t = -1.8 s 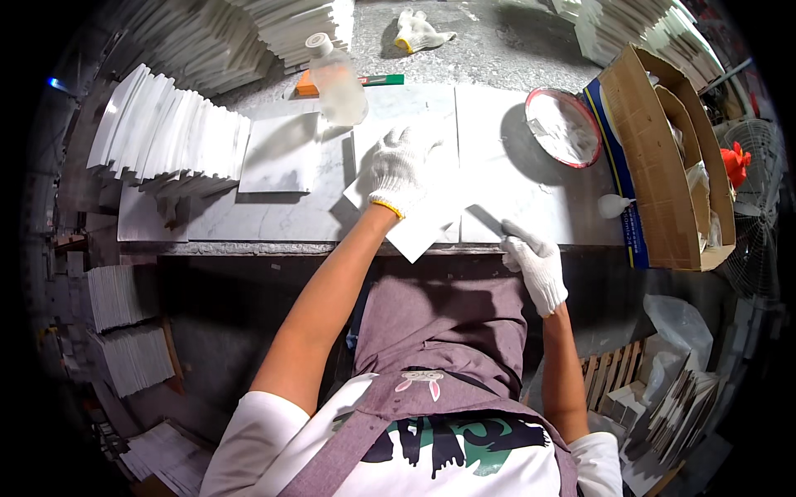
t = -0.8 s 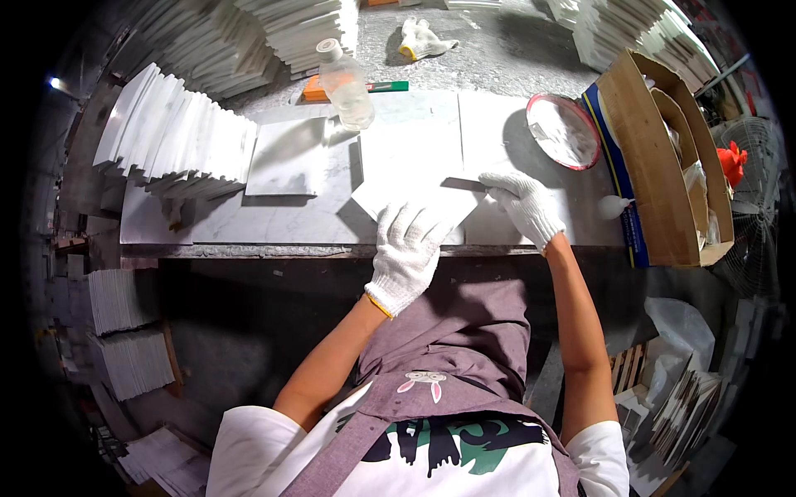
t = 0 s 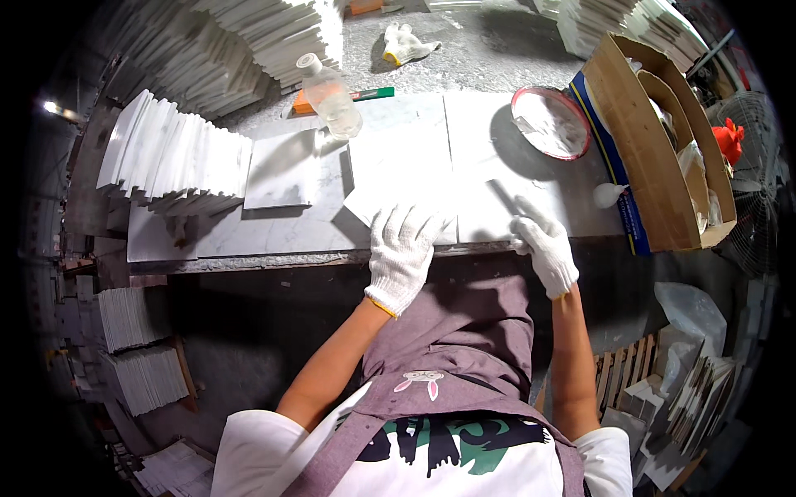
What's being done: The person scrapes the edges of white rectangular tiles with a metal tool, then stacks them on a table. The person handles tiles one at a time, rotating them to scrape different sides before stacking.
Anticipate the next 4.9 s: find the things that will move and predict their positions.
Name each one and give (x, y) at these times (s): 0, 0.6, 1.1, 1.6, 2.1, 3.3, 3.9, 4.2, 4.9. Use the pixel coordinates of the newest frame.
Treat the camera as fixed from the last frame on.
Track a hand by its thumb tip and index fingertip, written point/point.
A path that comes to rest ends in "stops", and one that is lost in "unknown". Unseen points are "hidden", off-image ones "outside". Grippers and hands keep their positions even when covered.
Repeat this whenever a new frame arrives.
white square marble tile: (400, 203) (407, 181) (409, 181) (414, 187) (391, 176) (384, 161) stops
flat metal scraper blade: (505, 199) (465, 143) (428, 134) (440, 136) (503, 150) (390, 151) (405, 156) (397, 156) (370, 166)
left hand: (426, 245)/(440, 217) (386, 221)/(386, 183) (385, 227)/(383, 192) (393, 238)/(393, 206) (357, 204)/(357, 175) (353, 176)/(357, 147) (355, 179)/(360, 149) stops
right hand: (516, 224)/(510, 206) (480, 173)/(469, 159) (455, 165)/(436, 149) (465, 169)/(446, 156) (517, 178)/(502, 159) (423, 124)/(400, 118) (436, 131)/(412, 125) (431, 135)/(405, 128) (407, 137)/(385, 132)

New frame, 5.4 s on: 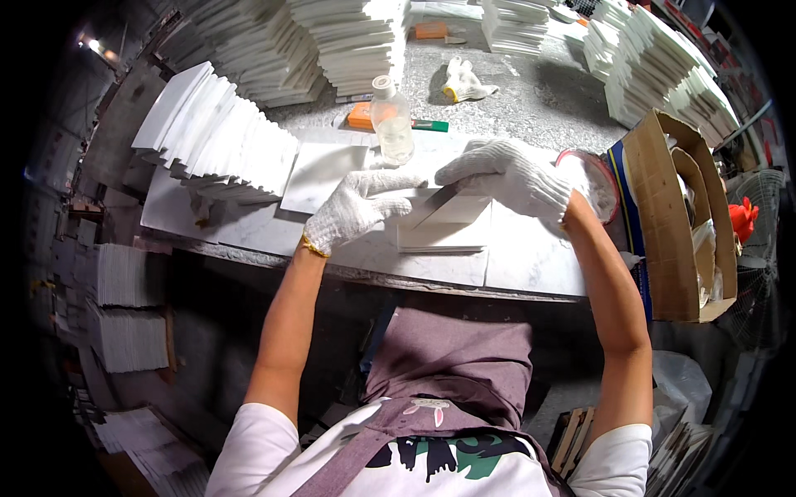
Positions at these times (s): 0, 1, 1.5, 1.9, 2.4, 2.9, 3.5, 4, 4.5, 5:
white square marble tile: (435, 204) (431, 200) (448, 241) (446, 242) (447, 247) (449, 249) (446, 251) (448, 252) (448, 248) (441, 250)
flat metal scraper blade: (430, 205) (566, 217) (546, 261) (496, 224) (482, 235) (485, 229) (493, 238) (491, 237) (485, 226) (482, 236)
left hand: (409, 212)/(419, 182) (399, 205)/(395, 184) (458, 194)/(448, 186) (469, 195)/(456, 191) (468, 198)/(454, 191) (469, 197)/(455, 190) (466, 195)/(453, 190) (469, 197)/(457, 187) (469, 195)/(465, 183) (462, 199)/(447, 192)
right hand: (470, 185)/(451, 177) (577, 250)/(571, 221) (559, 282)/(560, 263) (520, 239)/(515, 220) (510, 234)/(496, 225) (516, 243)/(500, 227) (519, 257)/(508, 239) (518, 253)/(507, 234) (513, 244)/(500, 227) (510, 247)/(496, 233)

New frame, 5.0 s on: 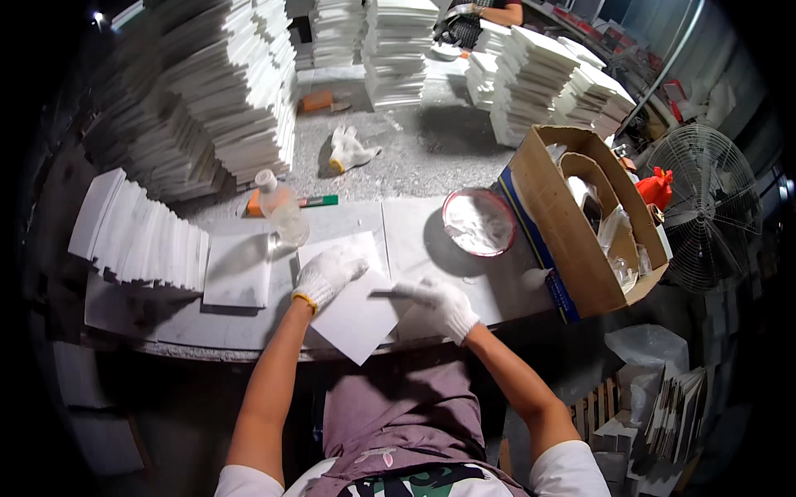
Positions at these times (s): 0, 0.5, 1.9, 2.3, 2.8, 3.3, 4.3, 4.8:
white square marble tile: (354, 316) (356, 313) (358, 310) (356, 309) (352, 299) stops
flat metal scraper blade: (388, 294) (389, 308) (396, 285) (422, 352) (437, 356) (437, 357) (447, 344) (426, 336)
left hand: (362, 265)/(349, 260) (364, 264)/(349, 258) (367, 262)/(351, 258) (364, 261)/(351, 259) (362, 261)/(353, 255) (357, 253)/(353, 252) (367, 333)/(382, 317) (376, 351)/(377, 314)
right hand: (418, 298)/(401, 289) (422, 308)/(399, 297) (420, 302)/(408, 287) (435, 370)/(432, 345) (444, 375)/(434, 365) (440, 372)/(431, 368) (457, 363)/(448, 351) (441, 362)/(440, 339)

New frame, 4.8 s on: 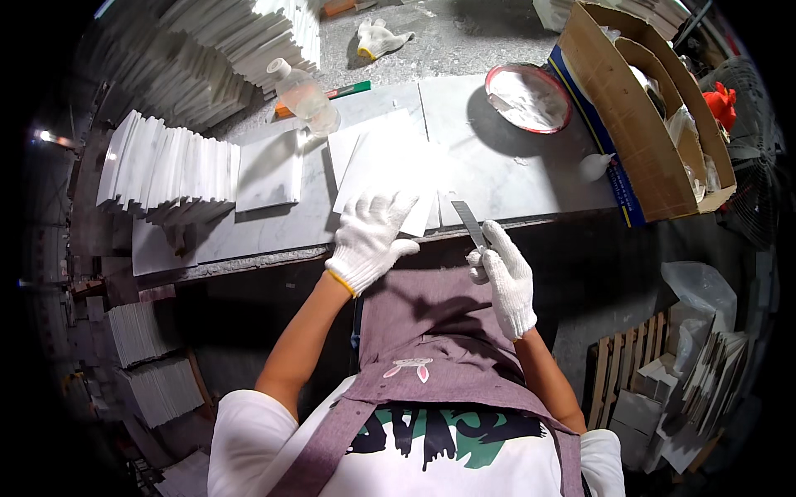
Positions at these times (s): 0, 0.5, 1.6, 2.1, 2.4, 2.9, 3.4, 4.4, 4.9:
flat metal scraper blade: (470, 224) (431, 241) (432, 223) (465, 248) (474, 233) (484, 212) (479, 218) (480, 212) (497, 216)
flat metal scraper blade: (501, 99) (501, 99) (501, 99) (496, 100) (512, 99) (491, 209) (487, 201) (493, 200) (504, 206)
left hand: (414, 242)/(412, 197) (446, 264)/(441, 263) (432, 255)/(440, 249) (449, 276)/(454, 265) (463, 259)/(463, 254) (475, 234)/(476, 231) (475, 230)/(478, 230) (476, 225)/(478, 228) (477, 232)/(474, 228)
right hand: (487, 254)/(486, 228) (450, 273)/(455, 231) (509, 185)/(515, 160) (494, 97)/(495, 90) (543, 93)/(546, 78) (503, 232)/(509, 212) (502, 224)/(499, 205) (504, 225)/(501, 207) (520, 226)/(514, 210)

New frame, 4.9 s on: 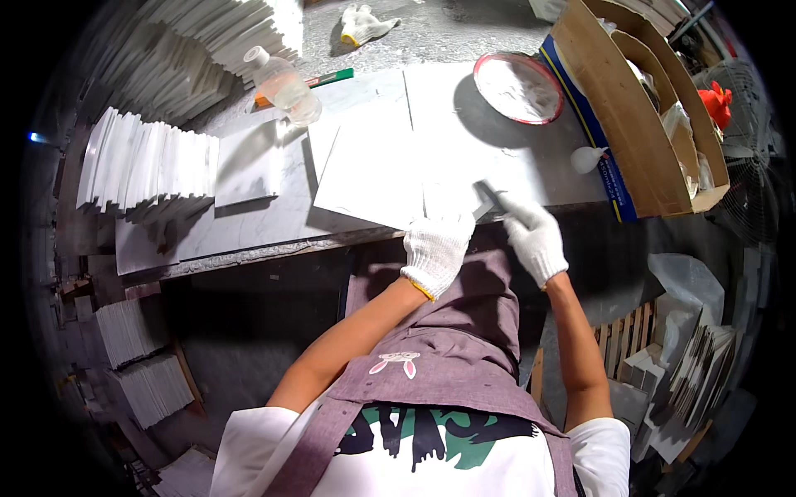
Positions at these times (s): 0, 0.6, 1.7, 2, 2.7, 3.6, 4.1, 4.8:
white square marble tile: (372, 175) (372, 175) (372, 175) (372, 175) (372, 175) (369, 173) (357, 176) (505, 317)
flat metal scraper blade: (484, 209) (490, 201) (453, 254) (440, 243) (467, 241) (475, 240) (507, 269) (564, 302)
flat metal scraper blade: (491, 198) (485, 217) (539, 113) (532, 115) stops
left hand: (462, 225)/(460, 221) (467, 220)/(465, 213) (432, 286)/(430, 276) (425, 276)/(428, 272) (436, 283)/(437, 272) (392, 202)/(403, 204) (381, 210)/(389, 207) (487, 254)/(475, 269)
right hand: (507, 219)/(502, 202) (506, 237)/(505, 215) (550, 112)/(549, 107) (546, 116)/(552, 98) (456, 258)/(443, 249) (463, 262)/(452, 255) (496, 293)/(485, 282) (542, 323)/(529, 311)

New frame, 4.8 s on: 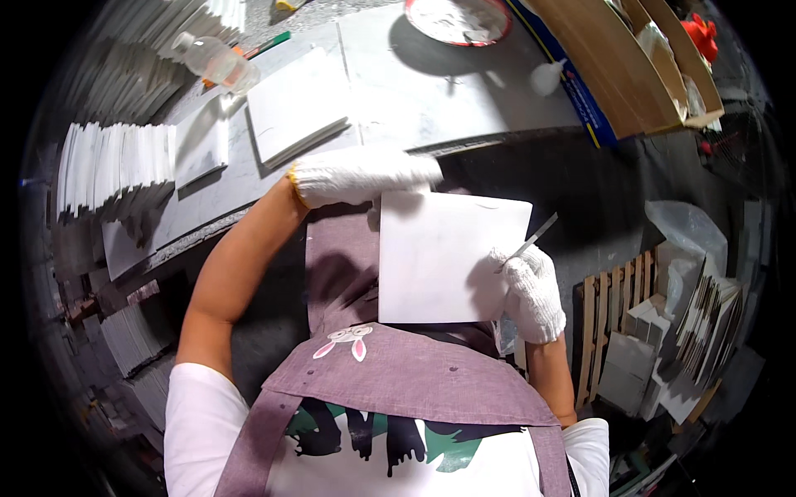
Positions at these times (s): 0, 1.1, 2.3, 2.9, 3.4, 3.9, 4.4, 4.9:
white square marble tile: (450, 257) (514, 306) (561, 257) (565, 249) (479, 225) (403, 170) (405, 119) (411, 100)
flat metal scraper blade: (532, 239) (546, 335) (613, 280) (597, 283) (523, 242) (578, 237) (466, 56) (479, 23)
left hand: (426, 187)/(418, 207) (479, 288)/(477, 259) (467, 225)/(463, 191) (540, 219)/(533, 212) (447, 167)/(451, 172) (363, 110)/(373, 125) (370, 73)/(376, 87) (383, 57)/(389, 77)
right hand: (505, 264)/(491, 252) (524, 337)/(515, 331) (600, 293)/(587, 280) (569, 287)/(562, 273) (491, 259)/(491, 244) (544, 244)/(532, 225) (482, 82)/(485, 62) (493, 38)/(498, 27)

